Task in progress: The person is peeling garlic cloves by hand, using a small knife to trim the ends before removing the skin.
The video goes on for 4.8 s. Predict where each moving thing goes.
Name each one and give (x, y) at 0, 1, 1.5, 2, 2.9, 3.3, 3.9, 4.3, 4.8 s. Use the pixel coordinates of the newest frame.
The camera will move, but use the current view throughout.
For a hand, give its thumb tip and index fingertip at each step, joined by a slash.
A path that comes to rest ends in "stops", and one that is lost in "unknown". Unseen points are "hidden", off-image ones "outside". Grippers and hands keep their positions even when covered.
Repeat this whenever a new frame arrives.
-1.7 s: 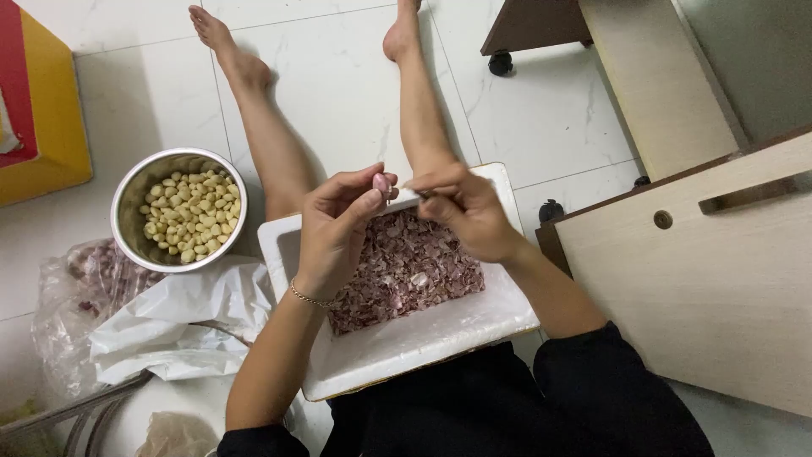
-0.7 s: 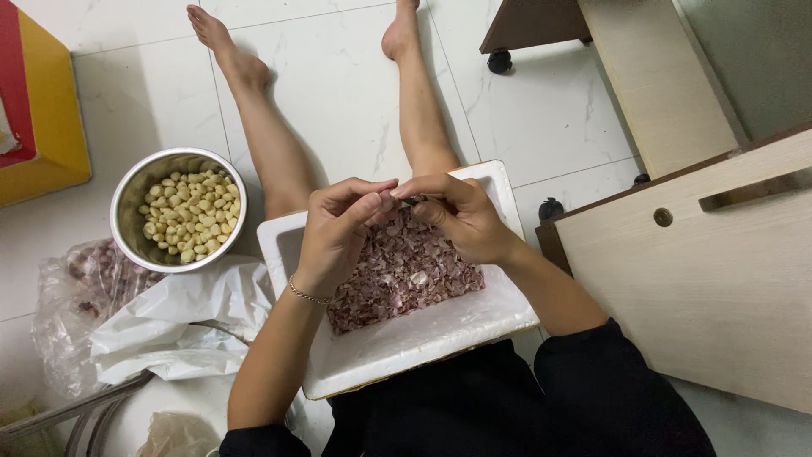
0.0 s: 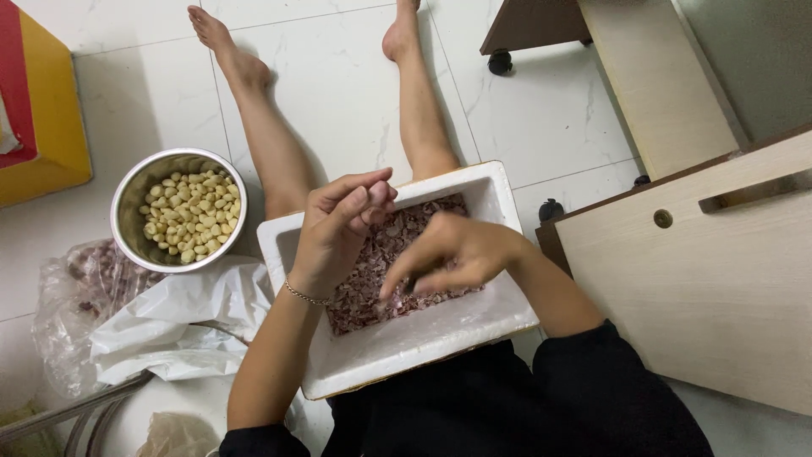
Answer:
garlic clove: (379, 192) (388, 179) (391, 178) stops
small wooden-handled knife: (414, 279) (416, 238) (420, 246) (433, 197) (415, 195) stops
left hand: (364, 189)/(385, 171) (382, 191)/(383, 153) (388, 185)/(391, 161) (388, 189)/(392, 159) (386, 188)/(388, 164) (393, 193)/(394, 171) (391, 193)/(394, 167) stops
right hand: (410, 293)/(378, 297) (407, 253)/(402, 243) (410, 248)/(401, 251) (419, 210)/(407, 171) (418, 197)/(398, 181) (417, 194)/(401, 185) (417, 187)/(403, 178) (420, 183)/(408, 178) (418, 179)/(407, 180)

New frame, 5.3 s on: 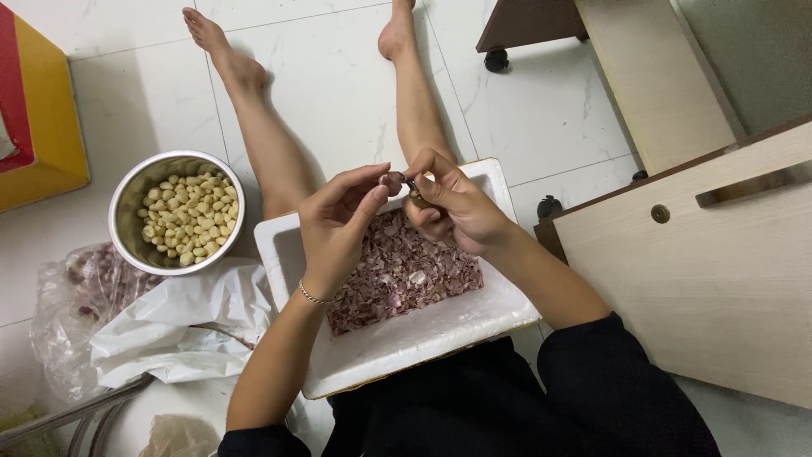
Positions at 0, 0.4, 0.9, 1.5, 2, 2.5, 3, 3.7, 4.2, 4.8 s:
garlic clove: (391, 183) (391, 188) (391, 188) (390, 187) (389, 182) (374, 176) (366, 170) (370, 165) (391, 164) (407, 171)
small wooden-handled knife: (419, 194) (423, 193) (423, 192) (424, 189) (419, 194) (421, 212) (406, 267) (394, 257) (421, 164) (439, 172)
left hand: (390, 188)/(389, 164) (387, 189)/(389, 165) (385, 191)/(389, 168) (382, 189)/(387, 168) (390, 190)/(378, 170) (381, 182)/(371, 162) (378, 178)/(367, 157) (376, 175)/(368, 155) (390, 174)/(389, 153) (394, 190)/(408, 172)
right hand: (418, 175)/(410, 175) (423, 174)/(414, 173) (425, 173)/(416, 173) (425, 171)/(418, 169) (419, 175)/(409, 175) (421, 194)/(403, 209) (391, 289)/(375, 261) (391, 277)/(398, 270) (395, 173)/(386, 151) (404, 183)/(398, 169)

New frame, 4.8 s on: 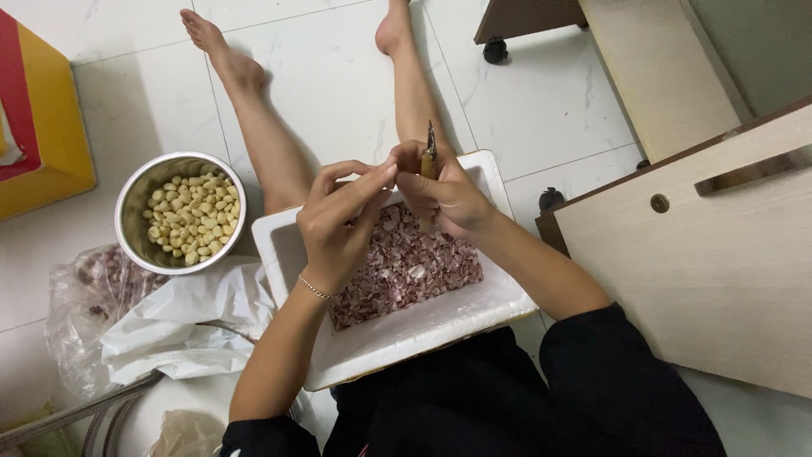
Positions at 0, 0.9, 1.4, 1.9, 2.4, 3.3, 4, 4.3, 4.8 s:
garlic clove: (397, 165) (419, 165) (412, 177) (409, 181) (391, 185) (398, 196) (408, 214) (407, 213) (408, 224)
small wooden-handled knife: (429, 165) (459, 163) (459, 172) (455, 175) (436, 179) (434, 171) (438, 182) (439, 183) (437, 192)
left hand: (382, 184)/(394, 166) (407, 203)/(406, 205) (394, 267)/(393, 271) (412, 222)/(414, 214) (369, 172)/(371, 161) (366, 171)/(362, 175) (373, 183)/(371, 190) (372, 184)/(370, 192) (378, 199)/(371, 206)
right hand: (394, 178)/(388, 164) (421, 178)/(417, 140) (406, 188)/(407, 155) (404, 192)/(402, 165) (390, 196)/(382, 169) (398, 198)/(374, 171) (412, 221)/(380, 190) (411, 222)/(380, 189) (412, 233)/(382, 203)

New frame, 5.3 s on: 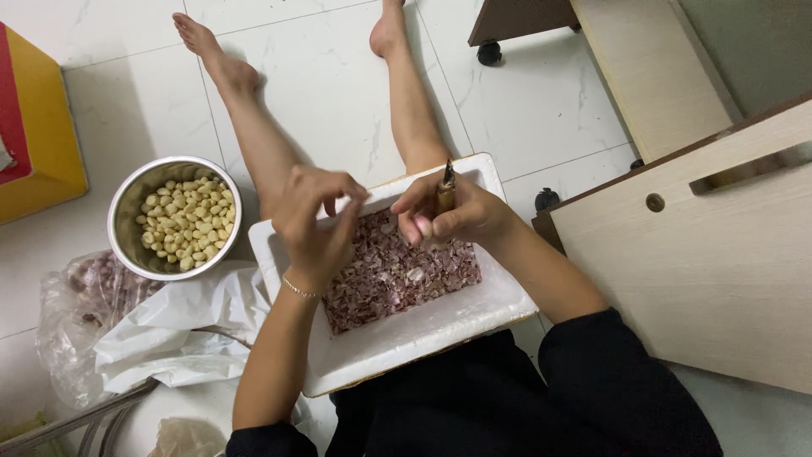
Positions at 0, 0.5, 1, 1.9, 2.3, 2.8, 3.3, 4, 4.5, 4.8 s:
garlic clove: (422, 225) (424, 227) (421, 227) (427, 222) (426, 218) (431, 207) (416, 171) (401, 177) (387, 190) (390, 185)
small wooden-handled knife: (445, 193) (448, 194) (447, 194) (446, 186) (443, 184) (444, 180) (442, 169) (436, 171) (433, 180) (445, 186)
left hand: (362, 186)/(360, 196) (411, 258)/(406, 253) (406, 268)/(391, 271) (416, 280)/(392, 288) (418, 265)/(406, 269) (424, 261)/(402, 268) (425, 246)/(422, 244) (398, 198)/(387, 176) (390, 193)/(382, 183) (389, 189)/(387, 176)
right hand: (430, 237)/(390, 208) (431, 239)/(395, 216) (425, 240)/(395, 214) (432, 230)/(406, 213) (429, 231)/(414, 213) (437, 210)/(418, 204) (415, 175)/(408, 163) (410, 176)/(399, 176) (399, 185)/(384, 175) (399, 179)/(392, 173)

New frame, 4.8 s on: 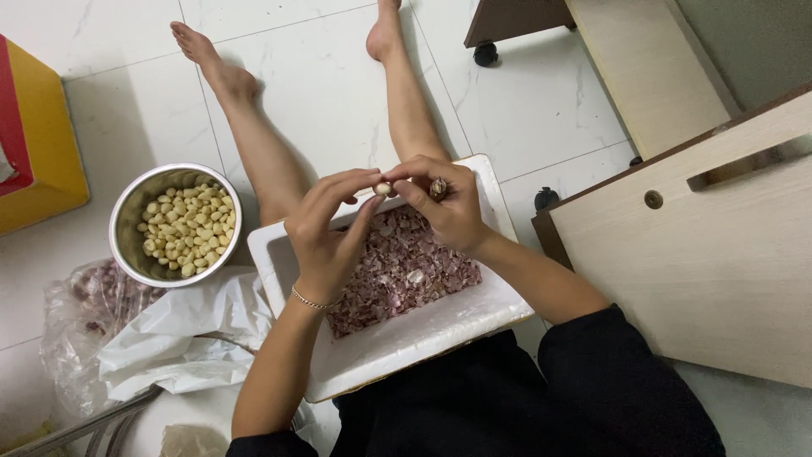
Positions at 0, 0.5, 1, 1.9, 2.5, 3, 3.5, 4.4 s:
garlic clove: (383, 188) (382, 181) (380, 177) (381, 183) (384, 179) (387, 181) (368, 173) (359, 186)
small wooden-handled knife: (438, 188) (431, 196) (426, 185) (420, 200) (427, 196) (433, 192) (431, 212) (390, 274)
left hand: (381, 192)/(379, 179) (372, 184)/(379, 170) (367, 180)/(374, 166) (383, 186)/(377, 170) (382, 189)/(380, 168) (381, 193)/(384, 172) (365, 184)/(363, 159) (360, 188)/(359, 169)
right hand: (392, 182)/(385, 176) (388, 176)/(382, 176) (384, 172)/(385, 174) (393, 176)/(390, 179) (399, 175)/(397, 179) (403, 172)/(403, 172) (389, 208)/(393, 208) (393, 287)/(396, 274)

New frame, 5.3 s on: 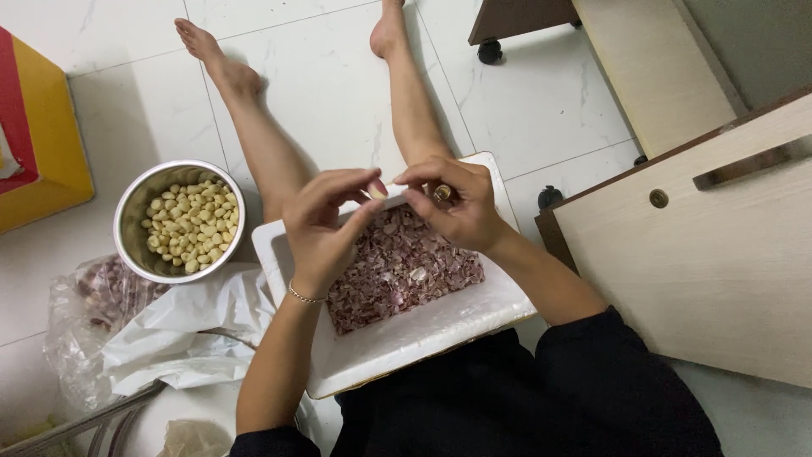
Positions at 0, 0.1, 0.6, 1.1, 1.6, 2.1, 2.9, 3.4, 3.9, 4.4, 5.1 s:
garlic clove: (377, 192) (386, 201) (387, 201) (388, 200) (390, 199) (389, 197) (385, 194) (385, 194) (360, 189) (368, 189) (386, 191)
small wooden-handled knife: (441, 193) (445, 195) (435, 216) (430, 209) (430, 209) (433, 200) (434, 187) (441, 200) (400, 263) (418, 247) (439, 203)
left hand: (384, 201)/(371, 172) (394, 210)/(382, 183) (392, 205)/(381, 184) (392, 203)/(384, 184) (394, 204)/(385, 180) (388, 202)/(388, 178) (384, 201)/(382, 175) (388, 202)/(387, 179) (357, 195)/(358, 168) (367, 197)/(356, 171) (387, 198)/(378, 179)
right hand: (398, 193)/(396, 183) (396, 191)/(394, 180) (397, 199)/(394, 194) (397, 191)/(395, 192) (399, 192)/(399, 192) (401, 187)/(399, 188) (400, 189)/(390, 182) (402, 187)/(400, 191) (397, 257)/(375, 270) (385, 258)/(390, 258) (396, 194)/(389, 190)

